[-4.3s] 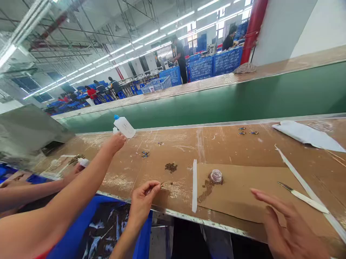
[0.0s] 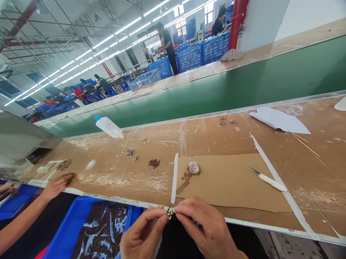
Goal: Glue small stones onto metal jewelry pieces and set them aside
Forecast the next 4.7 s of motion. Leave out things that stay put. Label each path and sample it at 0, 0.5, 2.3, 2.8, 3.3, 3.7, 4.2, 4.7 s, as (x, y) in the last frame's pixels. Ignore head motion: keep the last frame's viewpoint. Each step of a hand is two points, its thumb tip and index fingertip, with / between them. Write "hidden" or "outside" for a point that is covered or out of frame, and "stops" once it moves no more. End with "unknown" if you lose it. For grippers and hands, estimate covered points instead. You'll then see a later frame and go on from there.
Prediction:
small bronze jewelry piece: (170, 213) (172, 226) (175, 237) (167, 227) (168, 229) (167, 228) (157, 223) (155, 221)
right hand: (181, 215)/(174, 213) (183, 228)/(175, 226) (184, 234)/(174, 235) (176, 228)/(169, 226) (177, 229)/(170, 229) (176, 230)/(169, 231) (179, 224)/(168, 221) (172, 230)/(160, 233)

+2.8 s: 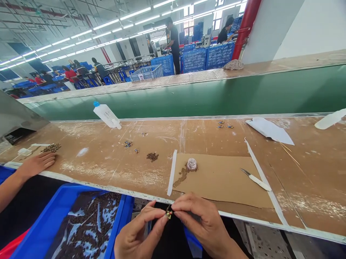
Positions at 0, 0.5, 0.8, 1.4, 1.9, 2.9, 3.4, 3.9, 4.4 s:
small bronze jewelry piece: (169, 213) (169, 215) (169, 214) (159, 209) (156, 208) (163, 213) (168, 219) (169, 218) (160, 180)
left hand: (165, 220)/(163, 218) (165, 219)/(166, 223) (165, 218)/(165, 223) (158, 210)/(156, 211) (154, 211)/(154, 209) (161, 220)/(157, 218) (162, 232)/(167, 230) (166, 231)/(168, 229) (162, 176)/(157, 174)
right hand: (178, 214)/(171, 212) (178, 215)/(172, 215) (177, 216)/(171, 216) (180, 211)/(172, 206) (176, 215)/(167, 215) (174, 214)/(168, 212) (175, 219)/(168, 218) (177, 217)/(169, 218) (231, 166)/(225, 157)

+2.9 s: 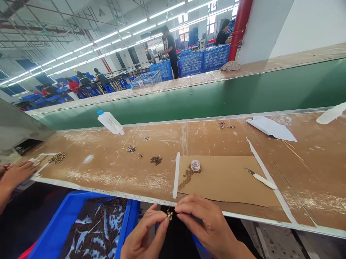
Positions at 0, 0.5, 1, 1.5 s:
small bronze jewelry piece: (170, 214) (175, 220) (177, 219) (165, 182)
left hand: (168, 222)/(165, 220) (170, 234)/(175, 231) (174, 232)/(175, 230) (167, 178)/(162, 176)
right hand: (181, 215)/(175, 214) (182, 220)/(176, 219) (184, 218)/(177, 219) (234, 165)/(227, 157)

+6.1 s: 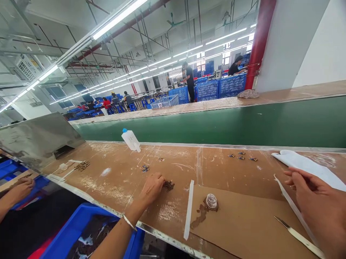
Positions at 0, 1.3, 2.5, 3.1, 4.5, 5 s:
small bronze jewelry piece: hidden (175, 207) (176, 207) (176, 209) (158, 177) (169, 193)
left hand: (163, 181)/(165, 185) (166, 215)/(174, 207) (166, 214)/(176, 206) (166, 216)/(176, 209) (158, 178)/(159, 177) (168, 196)/(166, 194)

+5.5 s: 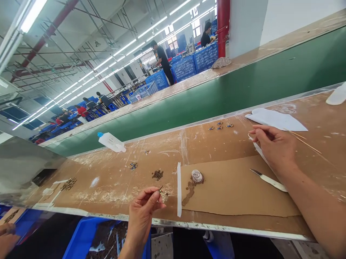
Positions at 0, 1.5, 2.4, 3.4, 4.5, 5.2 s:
small bronze jewelry piece: (161, 189) (196, 170) (162, 193) (167, 193) (168, 193) (167, 216)
left hand: (160, 194)/(159, 191) (195, 168)/(196, 172) (161, 195)/(158, 194) (166, 193)/(164, 196) (168, 192)/(166, 196) (160, 229)/(167, 227)
right hand: (255, 131)/(250, 128) (263, 126)/(254, 124) (260, 132)/(254, 127) stops

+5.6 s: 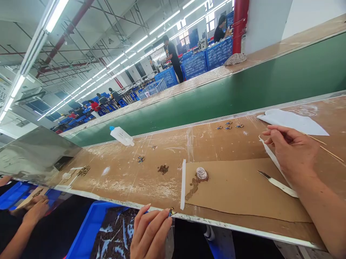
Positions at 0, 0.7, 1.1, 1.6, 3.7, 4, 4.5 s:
small bronze jewelry piece: (171, 212) (166, 196) (186, 146) (222, 130) (229, 129) stops
left hand: (165, 226)/(173, 223) (164, 201)/(162, 202) (185, 147)/(183, 149) (221, 131)/(218, 132) (156, 169)/(159, 171) (158, 167)/(160, 171) unknown
right hand: (270, 134)/(265, 129) (270, 133)/(265, 128) (262, 131)/(257, 129) (265, 127)/(255, 128) unknown

